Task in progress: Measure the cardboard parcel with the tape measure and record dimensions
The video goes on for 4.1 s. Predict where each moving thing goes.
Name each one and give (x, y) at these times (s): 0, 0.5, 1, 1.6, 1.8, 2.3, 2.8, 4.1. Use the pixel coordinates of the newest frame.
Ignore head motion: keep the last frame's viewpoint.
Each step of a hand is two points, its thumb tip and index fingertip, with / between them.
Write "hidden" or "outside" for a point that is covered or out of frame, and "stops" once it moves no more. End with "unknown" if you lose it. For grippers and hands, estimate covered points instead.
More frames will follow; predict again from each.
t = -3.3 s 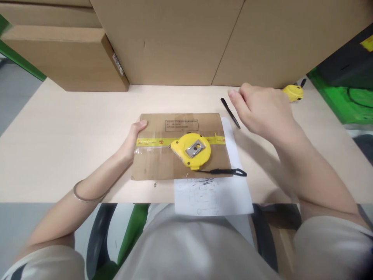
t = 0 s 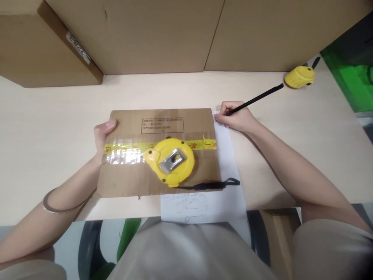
small cardboard parcel with yellow tape: (160, 152) (161, 152) (165, 149) (155, 152) (159, 157) (170, 149) (167, 162) (167, 150)
yellow tape measure with metal clip: (172, 162) (172, 162) (172, 162) (173, 155) (149, 128) (205, 118) (118, 134) (252, 127)
black pen: (254, 100) (253, 96) (214, 106) (201, 106) stops
left hand: (119, 119)/(134, 113) (118, 120)/(133, 114) (121, 121)/(135, 113) (88, 116)/(132, 128) (90, 115)/(131, 123) (128, 138)/(136, 127) (76, 119)/(116, 124) (126, 138)/(134, 126)
right hand: (213, 119)/(225, 119) (213, 119)/(225, 118) (215, 120)/(231, 126) (152, 191)/(152, 150) (121, 171)/(103, 117) (185, 143)/(171, 114) (115, 147)/(87, 125) (239, 145)/(235, 118)

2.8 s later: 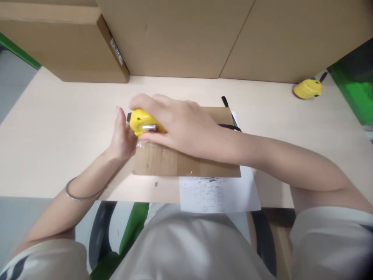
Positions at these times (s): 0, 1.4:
small cardboard parcel with yellow tape: (185, 152) (186, 140)
yellow tape measure with metal clip: (145, 123) (266, 125)
left hand: (119, 104)/(145, 114) (154, 126)/(159, 117)
right hand: (149, 130)/(131, 109) (255, 138)/(254, 113)

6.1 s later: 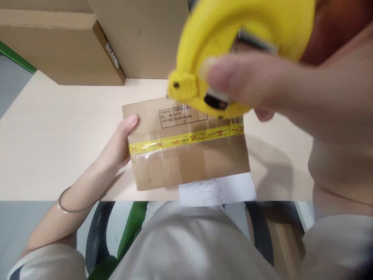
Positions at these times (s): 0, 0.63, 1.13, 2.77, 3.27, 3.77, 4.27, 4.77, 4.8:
small cardboard parcel with yellow tape: (186, 142) (177, 135) (180, 130) stops
yellow tape measure with metal clip: (242, 47) (193, 138) stops
black pen: hidden (225, 111) (234, 97) (252, 106) (254, 104) (253, 104) (254, 103) stops
left hand: (134, 114)/(152, 114) (144, 109)/(146, 112) (144, 104)/(147, 107) (144, 98)/(155, 104) unknown
right hand: (196, 75)/(210, 55) (224, 91)/(240, 107) (231, 107)/(230, 118) (213, 122)/(226, 118) (213, 121)/(226, 117) (215, 121)/(226, 117) (215, 121)/(227, 117) (217, 121)/(228, 118) (218, 120)/(227, 117)

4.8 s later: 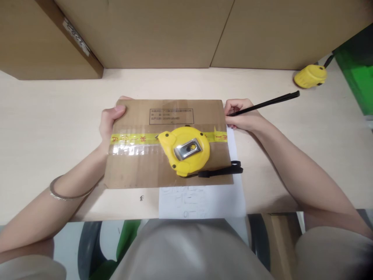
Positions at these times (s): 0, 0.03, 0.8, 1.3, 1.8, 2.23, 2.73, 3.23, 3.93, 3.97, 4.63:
small cardboard parcel with yellow tape: (170, 142) (170, 142) (174, 151) (167, 161) (173, 153) (178, 148) (180, 148) (171, 175) (180, 146) (180, 145) (176, 147)
yellow tape measure with metal clip: (186, 150) (186, 150) (186, 150) (180, 149) (154, 131) (268, 124) (276, 101) (151, 132) (211, 100) (210, 90) (215, 178)
black pen: (263, 104) (264, 104) (213, 101) stops
left hand: (123, 101)/(134, 110) (123, 101)/(134, 110) (122, 111)/(135, 96) (95, 118)/(144, 124) unknown
right hand: (216, 121)/(228, 118) (216, 121)/(228, 117) (231, 107)/(236, 110) (166, 182)/(171, 135) (153, 146)/(115, 120) (263, 145)/(261, 108) (255, 135)/(253, 100) (155, 154)/(125, 151) (218, 106)/(193, 114) (217, 95)/(190, 103) (230, 177)/(191, 184)

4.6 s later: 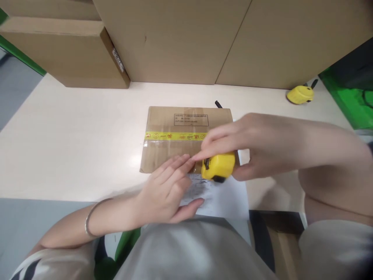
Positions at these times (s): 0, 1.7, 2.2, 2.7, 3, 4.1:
small cardboard parcel with yellow tape: (188, 138) (214, 140) (213, 141) (197, 147) (188, 142) (183, 141)
yellow tape measure with metal clip: (219, 166) hidden (256, 110) (273, 44) (201, 144) (200, 143)
black pen: (219, 104) (219, 104) (219, 104) (219, 104) (219, 104) (258, 102)
left hand: (202, 203)/(196, 184) (171, 178)/(160, 127) (169, 178)/(157, 115) (151, 127)/(161, 113) (154, 117)/(170, 123) (148, 117)/(164, 118)

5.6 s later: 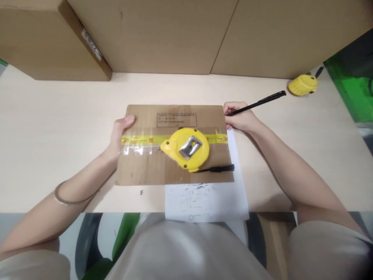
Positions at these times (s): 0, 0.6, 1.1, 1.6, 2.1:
black pen: (256, 104) (262, 106) (259, 103) (260, 104) (221, 109)
right hand: (213, 121)/(226, 118) (214, 119)/(228, 118) (213, 121)/(228, 119) (214, 119)/(228, 118) (221, 123)/(235, 129)

